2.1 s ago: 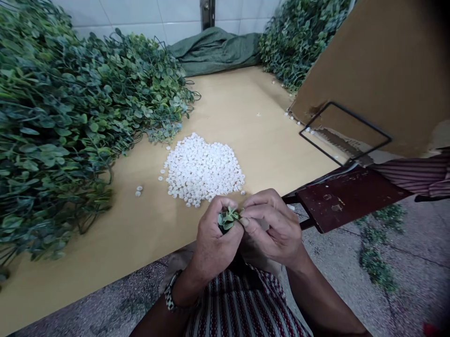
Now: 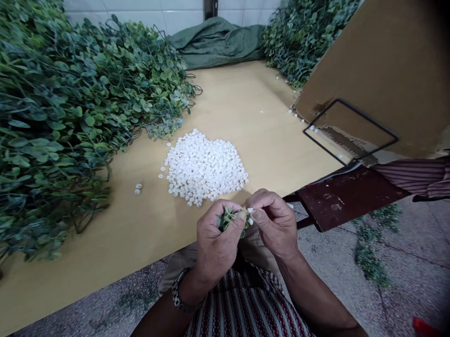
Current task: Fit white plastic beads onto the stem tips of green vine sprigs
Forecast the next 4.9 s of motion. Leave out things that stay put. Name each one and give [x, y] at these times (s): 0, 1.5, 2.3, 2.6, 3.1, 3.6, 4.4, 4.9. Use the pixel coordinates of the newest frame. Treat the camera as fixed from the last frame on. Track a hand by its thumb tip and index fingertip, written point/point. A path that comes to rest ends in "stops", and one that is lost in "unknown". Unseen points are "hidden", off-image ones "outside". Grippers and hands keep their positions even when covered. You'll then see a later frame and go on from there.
green vine sprig: [232, 220] [231, 217] [235, 220] [234, 220] [234, 220] [234, 220] [241, 228] [239, 219]
left hand: [242, 211]/[241, 218] [242, 210]/[242, 218] [244, 212]/[244, 222] [243, 212]/[244, 221] [243, 211]/[245, 221] [246, 212]/[247, 220] [250, 222]/[247, 232] [236, 212]/[237, 219]
right hand: [250, 210]/[253, 216] [250, 211]/[248, 214] [252, 215]/[250, 216] [250, 214]/[251, 215] [250, 215]/[249, 216] [252, 217]/[250, 221] [255, 219]/[252, 227] [249, 182]/[243, 185]

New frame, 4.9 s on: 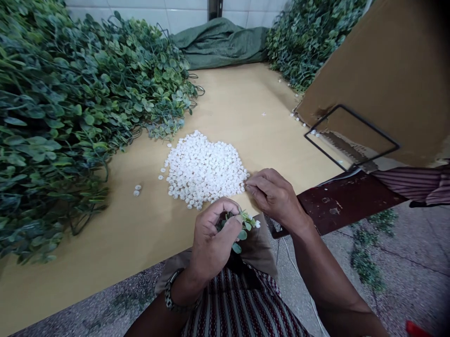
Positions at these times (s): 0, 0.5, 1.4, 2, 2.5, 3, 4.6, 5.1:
left hand: [237, 217]/[238, 224] [240, 217]/[243, 226] [243, 219]/[247, 225] [242, 217]/[246, 224] [244, 217]/[250, 225] [244, 217]/[250, 226] [125, 289]/[142, 269] [110, 232]/[114, 218]
right hand: [250, 185]/[244, 189] [257, 202]/[259, 208] [253, 211]/[255, 215] [254, 210]/[253, 213] [253, 213]/[251, 216] [255, 216]/[251, 218] [137, 181]/[134, 191] [109, 166]/[119, 170]

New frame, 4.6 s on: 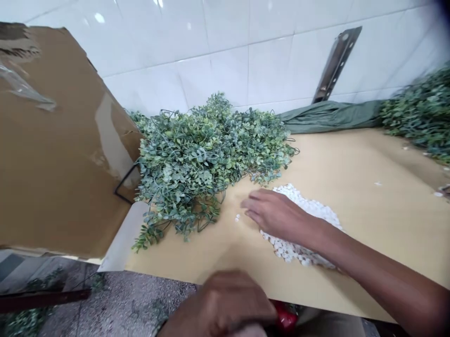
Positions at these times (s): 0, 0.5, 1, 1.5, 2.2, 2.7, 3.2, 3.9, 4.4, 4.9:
green vine sprig: hidden [234, 185] [246, 189] [275, 184] [315, 268] outside outside [343, 303] [341, 300] [316, 265]
left hand: [249, 289]/[256, 281] [220, 237]/[223, 227] [232, 220]/[234, 211] [226, 206]/[225, 203] [346, 294]/[324, 268] outside outside [371, 324]/[363, 321] [366, 317]/[355, 318] [342, 277]/[326, 274]
right hand: [249, 209]/[245, 215] [235, 192]/[236, 196] [250, 197]/[249, 200] [288, 200]/[285, 204] [330, 315]/[315, 319] outside outside [373, 326]/[369, 322] [375, 319]/[374, 329] [365, 250]/[354, 250]

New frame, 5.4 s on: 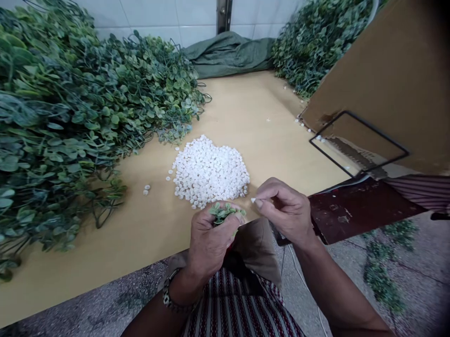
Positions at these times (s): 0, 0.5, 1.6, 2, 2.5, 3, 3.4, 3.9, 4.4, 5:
green vine sprig: [226, 213] [234, 216] [236, 218] [238, 218] [243, 217] [249, 225] [247, 225] [244, 229] [236, 224] [227, 216]
white plastic bead: [253, 200] [254, 212] [253, 212] [253, 214] [258, 217] hidden hidden hidden [258, 227] [248, 221]
left hand: [241, 215]/[241, 218] [244, 219]/[250, 222] [245, 219]/[249, 224] [246, 219]/[249, 224] [252, 219]/[253, 226] [253, 232]/[256, 239] [252, 226]/[259, 223] [251, 224]/[258, 228] [243, 218]/[245, 225] [234, 212]/[236, 214]
right hand: [256, 200]/[259, 207] [256, 213]/[256, 219] [255, 214]/[253, 218] [255, 216]/[251, 221] [265, 216]/[259, 214] [262, 217]/[258, 219] [265, 221]/[264, 228] [261, 218]/[263, 225] [260, 200]/[257, 204] [253, 193]/[251, 195]

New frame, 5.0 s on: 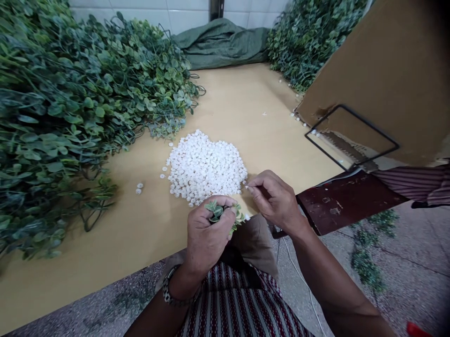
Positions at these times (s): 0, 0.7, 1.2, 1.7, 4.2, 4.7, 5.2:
green vine sprig: [225, 213] [236, 214] [236, 213] [238, 213] hidden hidden [228, 228]
white plastic bead: [247, 217] [258, 219] [257, 218] [258, 222] hidden hidden hidden
white plastic bead: [247, 187] [252, 205] [251, 205] [252, 209] hidden hidden hidden
left hand: [232, 208]/[234, 211] [247, 210]/[245, 215] [244, 211]/[245, 216] [242, 214]/[247, 219] unknown
right hand: [251, 188]/[249, 191] [255, 207]/[256, 210] [254, 207]/[255, 209] [255, 210]/[254, 216] unknown

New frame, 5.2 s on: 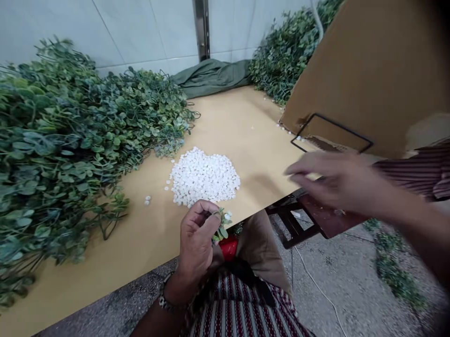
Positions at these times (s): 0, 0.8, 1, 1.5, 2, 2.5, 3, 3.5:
green vine sprig: [221, 226] [226, 224] [232, 225] [240, 229] stops
white plastic bead: hidden [245, 198] [241, 215] [246, 221] [246, 222] [245, 223] [242, 224] [240, 224]
left hand: [224, 214]/[217, 216] [226, 217]/[227, 218] [232, 221]/[237, 218] [237, 221]/[244, 225] [236, 220]/[242, 226] [234, 222]/[241, 230] stops

